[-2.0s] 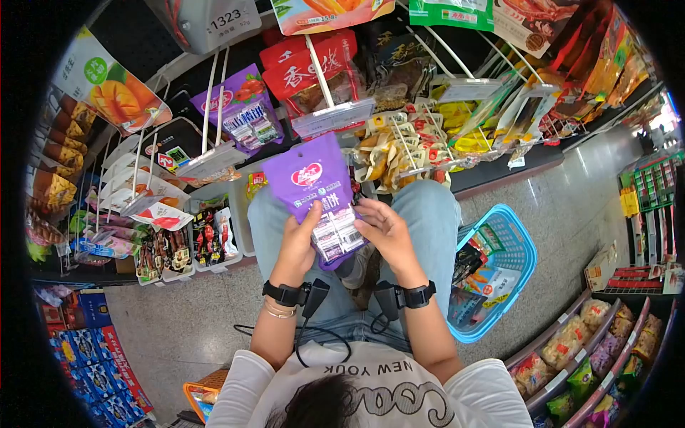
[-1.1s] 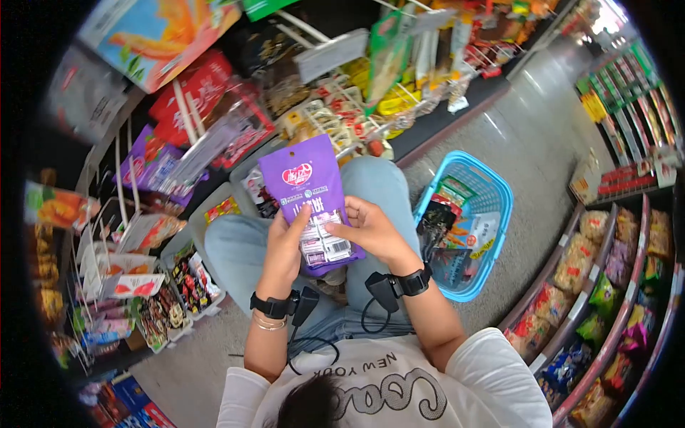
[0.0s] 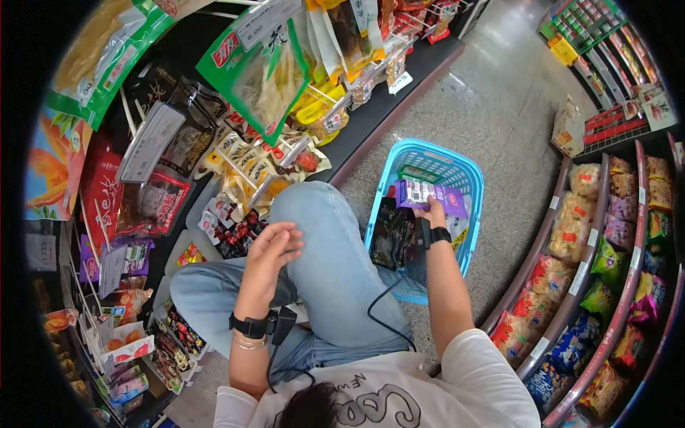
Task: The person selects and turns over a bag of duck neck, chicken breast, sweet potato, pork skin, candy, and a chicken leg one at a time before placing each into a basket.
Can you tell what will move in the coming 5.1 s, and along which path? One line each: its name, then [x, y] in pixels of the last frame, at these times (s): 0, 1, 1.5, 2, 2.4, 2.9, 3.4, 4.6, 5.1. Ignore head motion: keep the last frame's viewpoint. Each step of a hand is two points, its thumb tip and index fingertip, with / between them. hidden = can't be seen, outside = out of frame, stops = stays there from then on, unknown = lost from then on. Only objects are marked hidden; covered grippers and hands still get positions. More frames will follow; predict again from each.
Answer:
yellow chicken leg packet: hidden [265, 195] [265, 195] [266, 190] [276, 223] [276, 252] [268, 252] [259, 256] [249, 266]
left hand: [285, 233]/[293, 227] [237, 240]/[244, 234] [254, 213]/[258, 208] [258, 208]/[262, 207] [255, 223]/[262, 230] [272, 249]/[274, 244] [262, 254]/[264, 248] [258, 258]/[265, 251] [244, 268]/[252, 260]
right hand: [430, 194]/[425, 191] [403, 160]/[394, 157] [282, 199]/[281, 193] [278, 185]/[279, 171] [279, 203]/[285, 207] [274, 231]/[276, 236] [272, 263]/[274, 255] [269, 252]/[272, 238] [255, 267]/[255, 254]

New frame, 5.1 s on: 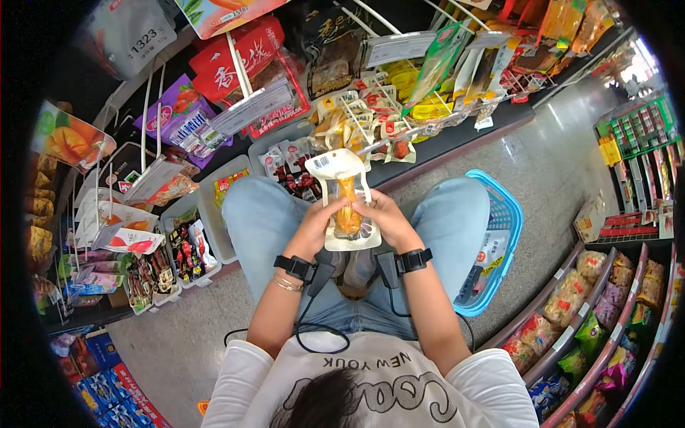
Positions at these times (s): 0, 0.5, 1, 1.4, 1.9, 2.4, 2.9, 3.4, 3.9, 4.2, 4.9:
yellow chicken leg packet: [346, 202] [379, 214] [505, 225] [491, 225] [473, 217] [468, 211] stops
yellow chicken leg packet: [356, 154] [356, 154] [356, 154] [356, 154] [356, 154] [356, 154] [356, 154] [359, 152] [367, 165] [379, 175] [417, 206]
left hand: [344, 200]/[351, 198] [373, 214]/[375, 205] [490, 224]/[490, 209] [499, 194]/[499, 193] [478, 185]/[478, 187] [470, 188]/[470, 189] [405, 178]/[407, 177] [348, 162]/[341, 161] [354, 160]/[358, 162] [363, 162]/[368, 166] [406, 184]/[409, 191]
right hand: [355, 204]/[352, 195] [382, 241]/[383, 213] [509, 237]/[506, 221] [501, 224]/[493, 220] [475, 212]/[471, 214] [479, 210]/[476, 207] [419, 174]/[414, 171] [370, 154]/[371, 146] [377, 154]/[377, 154] [388, 159]/[388, 163] [418, 223]/[417, 211]

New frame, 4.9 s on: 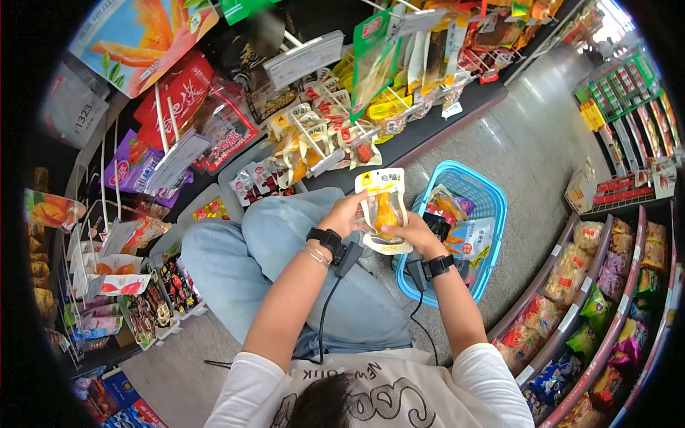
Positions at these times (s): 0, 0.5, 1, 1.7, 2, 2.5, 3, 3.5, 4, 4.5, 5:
yellow chicken leg packet: [383, 212] [424, 200] [438, 205] [407, 198] [408, 193] [404, 189] [405, 190] [404, 195] [402, 191] [408, 182] [409, 181]
left hand: [367, 191]/[373, 197] [427, 193]/[428, 191] [438, 196]/[438, 193] [403, 189]/[406, 187] [405, 190]/[405, 185] [402, 187]/[403, 184] [401, 188]/[402, 184] [403, 188]/[404, 187] [398, 182]/[400, 182] stops
right hand: [384, 230]/[383, 218] [423, 207]/[422, 204] [438, 209]/[435, 209] [411, 200]/[409, 202] [410, 196]/[409, 196] [408, 195]/[407, 191] [409, 196]/[408, 192] [408, 193]/[409, 191] [403, 197]/[405, 191] stops

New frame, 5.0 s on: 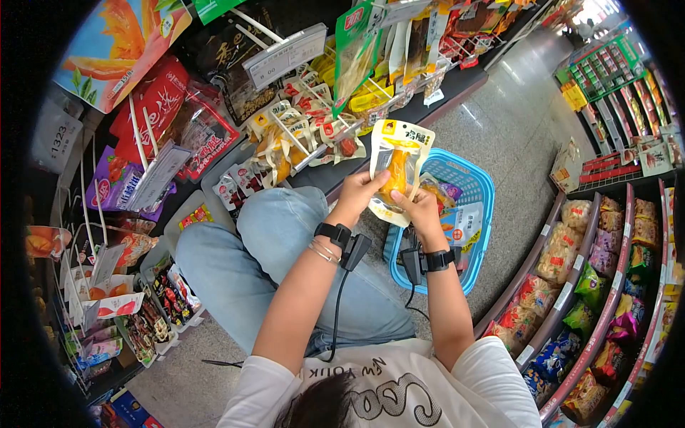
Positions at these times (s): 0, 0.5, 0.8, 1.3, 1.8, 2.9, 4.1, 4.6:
yellow chicken leg packet: [397, 173] [395, 172] [396, 172] [406, 173] [389, 171] [397, 176] [448, 201] [435, 192]
left hand: [387, 174]/[390, 177] [384, 173]/[387, 178] [385, 172]/[389, 178] [387, 177]/[380, 169] [388, 172]/[390, 170] [390, 174]/[392, 176] [423, 188]/[423, 188] [420, 184]/[421, 185]
right hand: [392, 193]/[391, 187] [390, 193]/[389, 186] [402, 182]/[398, 177] [395, 186]/[399, 171] [404, 183]/[406, 172] [406, 191]/[404, 190] [455, 204]/[450, 204] [452, 192]/[446, 190]

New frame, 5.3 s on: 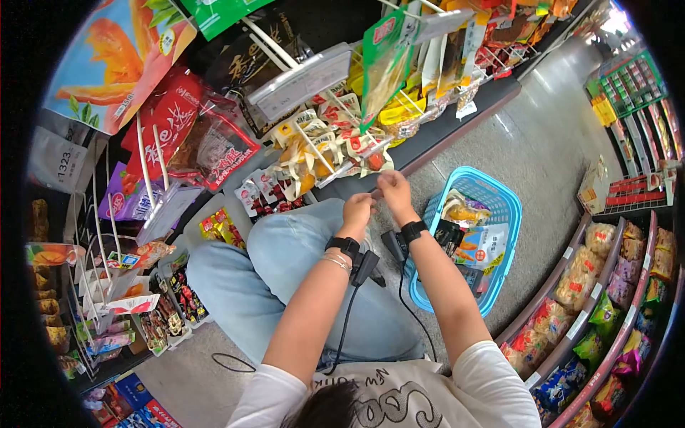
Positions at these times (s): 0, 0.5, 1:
cream packet with reddish meat snack: [374, 160] [375, 158] [377, 183]
left hand: [371, 197]/[373, 194] [365, 163]/[351, 153] [365, 165]/[367, 168]
right hand: [379, 179]/[382, 172] [374, 164]/[384, 147] [384, 171]/[387, 174]

